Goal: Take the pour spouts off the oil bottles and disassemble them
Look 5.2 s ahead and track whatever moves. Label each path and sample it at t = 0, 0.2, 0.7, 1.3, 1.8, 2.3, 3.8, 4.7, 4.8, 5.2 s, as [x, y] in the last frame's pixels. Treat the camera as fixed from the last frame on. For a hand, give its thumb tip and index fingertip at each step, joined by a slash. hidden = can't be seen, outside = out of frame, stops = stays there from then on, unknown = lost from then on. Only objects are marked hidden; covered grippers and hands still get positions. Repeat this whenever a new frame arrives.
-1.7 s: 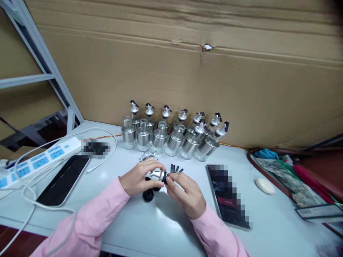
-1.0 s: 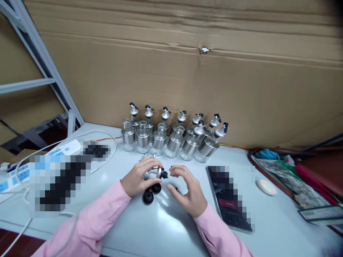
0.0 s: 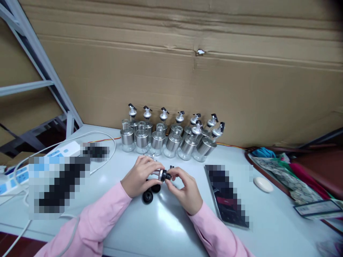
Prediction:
silver pour spout: [158, 174] [157, 173] [149, 165] [154, 165] [156, 165] [159, 166] [156, 165] stops
black round spout stopper: [167, 176] [166, 174] [171, 172] [174, 171] [162, 193] [157, 198] stops
glass oil bottle with steel sleeve: [188, 147] [188, 147] [188, 147] [188, 147] [188, 147] [188, 147] [188, 143] [190, 150] [186, 154] [180, 162]
silver pour spout: [197, 129] [197, 129] [197, 129] [197, 129] [197, 129] [197, 129] [195, 127] [180, 149] [164, 156] [152, 170]
black spout lever: [199, 123] [199, 123] [199, 123] [199, 123] [199, 123] [199, 123] [196, 120] [175, 149] [155, 156] [141, 170]
left hand: [163, 181]/[164, 168] [162, 182]/[163, 168] [156, 170]/[153, 161] [155, 169]/[155, 157] [154, 164]/[156, 162] [154, 167]/[159, 163] [154, 166]/[162, 162] [157, 174]/[149, 151] [159, 180]/[152, 151] [153, 163]/[161, 164]
right hand: [168, 179]/[167, 177] [168, 179]/[167, 176] [176, 175]/[173, 171] [177, 175]/[175, 169] [160, 196]/[161, 192] [155, 208]/[151, 186] [184, 150]/[187, 139] [186, 156]/[191, 143] [188, 157]/[186, 146] [182, 161]/[171, 155]

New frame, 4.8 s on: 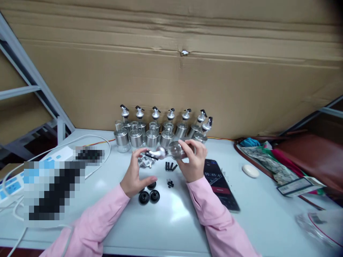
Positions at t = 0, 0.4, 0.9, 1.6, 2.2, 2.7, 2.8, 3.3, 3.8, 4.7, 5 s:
glass oil bottle with steel sleeve: [179, 149] [173, 157] [176, 158] [174, 158] [173, 158] [173, 157] [173, 156] [172, 156] [191, 145] [180, 143] [180, 139]
silver pour spout: [158, 153] [147, 167] [153, 172] [152, 172] [148, 170] [147, 170] [147, 169] [148, 172] [147, 170] [146, 168] [148, 167]
black spout lever: [150, 154] [136, 168] [144, 175] [145, 178] hidden hidden hidden [143, 178] [141, 177] [142, 175] [143, 174]
left hand: [154, 176]/[146, 149] [148, 160]/[156, 161] [160, 173]/[160, 182] [156, 174]/[156, 171] [151, 166]/[151, 162] [148, 164]/[151, 162] [149, 164]/[150, 162] [154, 174]/[152, 165] [152, 173]/[152, 162] [150, 169]/[152, 159] [150, 169]/[154, 155]
right hand: [181, 152]/[178, 142] [175, 156]/[165, 151] [176, 155]/[170, 150] [177, 155]/[171, 151] [178, 159]/[170, 150] [177, 159]/[171, 149] [177, 158]/[171, 148] [179, 157]/[170, 148] [183, 148]/[196, 138] [184, 150]/[186, 147] [184, 151]/[182, 147]

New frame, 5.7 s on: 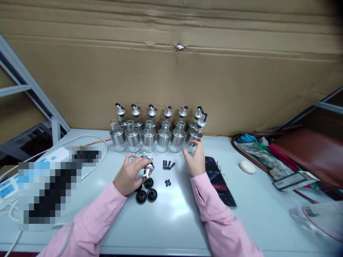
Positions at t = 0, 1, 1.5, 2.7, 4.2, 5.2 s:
black spout lever: hidden [143, 172] [153, 170] [153, 170] [173, 169] [171, 168]
left hand: [147, 170]/[152, 163] [150, 171]/[148, 165] [150, 173]/[149, 169] [147, 178]/[151, 177] [145, 172]/[149, 169] [147, 174]/[150, 170]
right hand: [185, 147]/[190, 142] [150, 174]/[156, 165] [150, 177]/[152, 165] [156, 178]/[147, 170] [178, 170]/[172, 167] [176, 164]/[169, 166]

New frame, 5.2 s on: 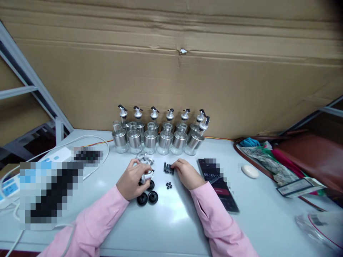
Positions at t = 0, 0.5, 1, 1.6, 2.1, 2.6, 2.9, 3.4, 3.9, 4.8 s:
silver pour spout: [146, 176] [145, 174] [144, 170] [145, 169] [145, 173] [150, 176] stops
left hand: [148, 176]/[151, 172] [149, 173]/[153, 171] [146, 170]/[150, 164] [147, 170]/[152, 167] [149, 172]/[150, 171] [151, 176]/[154, 174] [153, 179]/[156, 178] [155, 180]/[156, 181] [153, 177]/[155, 175] [154, 178]/[155, 177]
right hand: [177, 167]/[170, 168] [176, 167]/[167, 166] [174, 168]/[163, 165] [177, 169]/[167, 164] [175, 167]/[167, 164] [155, 178]/[153, 175] [159, 178]/[156, 180] [161, 182]/[160, 184] [160, 177]/[156, 178] [158, 179]/[154, 179]

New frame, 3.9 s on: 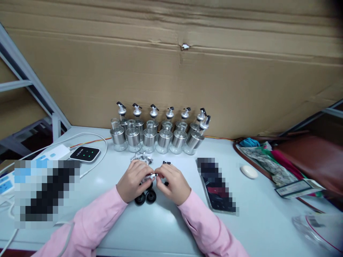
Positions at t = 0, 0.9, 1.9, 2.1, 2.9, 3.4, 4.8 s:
right hand: [158, 177]/[154, 177] [156, 178]/[152, 178] [156, 175]/[153, 179] [156, 175]/[154, 180] [158, 180]/[156, 183] [159, 179]/[154, 180] [156, 174]/[158, 185]

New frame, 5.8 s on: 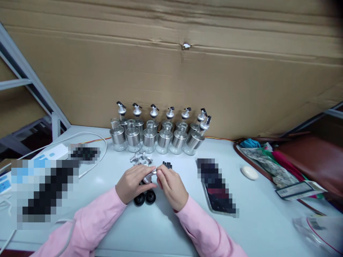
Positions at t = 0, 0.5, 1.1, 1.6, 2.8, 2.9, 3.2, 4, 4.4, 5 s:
tiny black spout cap: hidden [154, 173] [164, 169] [165, 172] [166, 178] [166, 178] [165, 179] hidden hidden hidden
right hand: [158, 171]/[156, 180] [155, 171]/[156, 177] [165, 169]/[164, 169] [166, 172]/[171, 172] [165, 175]/[167, 182] [165, 175]/[166, 181] [164, 176]/[165, 182] [154, 178]/[151, 175] [153, 178]/[156, 178] [153, 179]/[155, 178]

